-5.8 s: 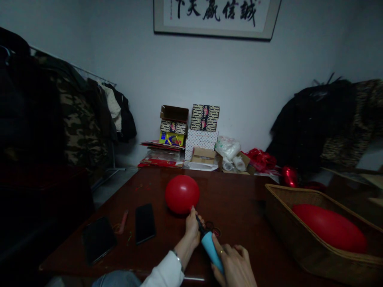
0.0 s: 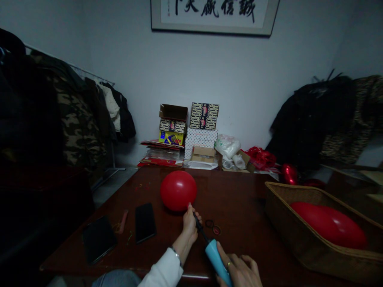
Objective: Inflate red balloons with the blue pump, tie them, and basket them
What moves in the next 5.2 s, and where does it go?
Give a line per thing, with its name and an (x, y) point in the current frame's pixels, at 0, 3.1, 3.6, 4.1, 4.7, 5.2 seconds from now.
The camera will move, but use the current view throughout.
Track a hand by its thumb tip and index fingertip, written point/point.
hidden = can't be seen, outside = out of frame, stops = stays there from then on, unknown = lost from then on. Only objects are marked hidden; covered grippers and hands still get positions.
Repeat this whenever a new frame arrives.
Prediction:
blue hand pump: (214, 254) (216, 255) (215, 254) (210, 240) (216, 257) (214, 250)

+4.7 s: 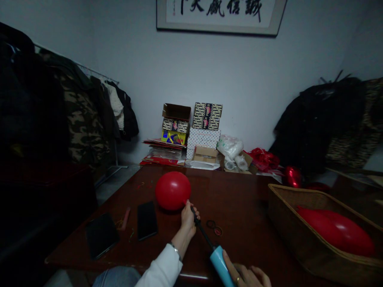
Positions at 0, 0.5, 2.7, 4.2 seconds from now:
blue hand pump: (217, 257) (215, 250) (210, 242) (241, 248)

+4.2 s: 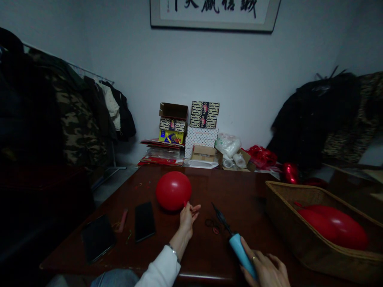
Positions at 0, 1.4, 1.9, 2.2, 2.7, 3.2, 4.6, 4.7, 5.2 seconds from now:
red balloon: (174, 191) (181, 191) (202, 199) (215, 201) (201, 216) (205, 198) (199, 217) stops
blue hand pump: (239, 246) (252, 220) stops
left hand: (190, 202)/(191, 210) (194, 196)/(193, 207) (207, 207)/(197, 225) (198, 202)/(197, 209) (202, 203)/(207, 198) (194, 195)/(196, 190) (199, 202)/(203, 200) stops
right hand: (247, 267)/(240, 243) (217, 212)/(220, 192) (201, 216)/(198, 193) (203, 210)/(201, 192) (205, 216)/(207, 187) (208, 207)/(206, 190) (221, 224)/(217, 223) (221, 227)/(217, 227) (219, 226)/(213, 227)

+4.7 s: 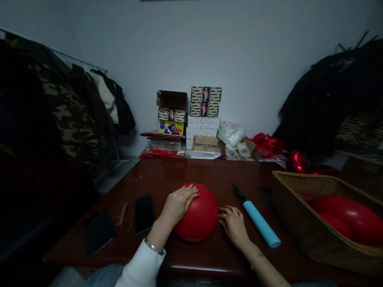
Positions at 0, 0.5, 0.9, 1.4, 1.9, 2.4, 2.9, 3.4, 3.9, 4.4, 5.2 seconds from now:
red balloon: (196, 212) (197, 212) (197, 213) (198, 213) (196, 214) (196, 215) (196, 216) (197, 215) (198, 217) (198, 216) (196, 221)
red elastic band: hidden hidden hidden (222, 197) (204, 194) (202, 195) (202, 195) (203, 195) (204, 192) (205, 194) (198, 193)
left hand: (196, 196)/(200, 194) (196, 196)/(200, 193) (196, 196)/(200, 193) (198, 197)/(202, 193) (198, 196)/(202, 192) (197, 197)/(203, 193) (198, 197)/(203, 194) (197, 196)/(201, 193) (201, 199)/(206, 197) (196, 194)/(202, 185) (195, 191)/(199, 181)
right hand: (222, 219)/(217, 220) (219, 218)/(213, 219) (221, 219)/(216, 219) (224, 197)/(220, 196) (209, 195)/(203, 191) (205, 197)/(201, 188) (206, 197)/(200, 191) (211, 198)/(205, 198) (208, 190)/(206, 180) (201, 198)/(204, 185) (194, 198)/(192, 196)

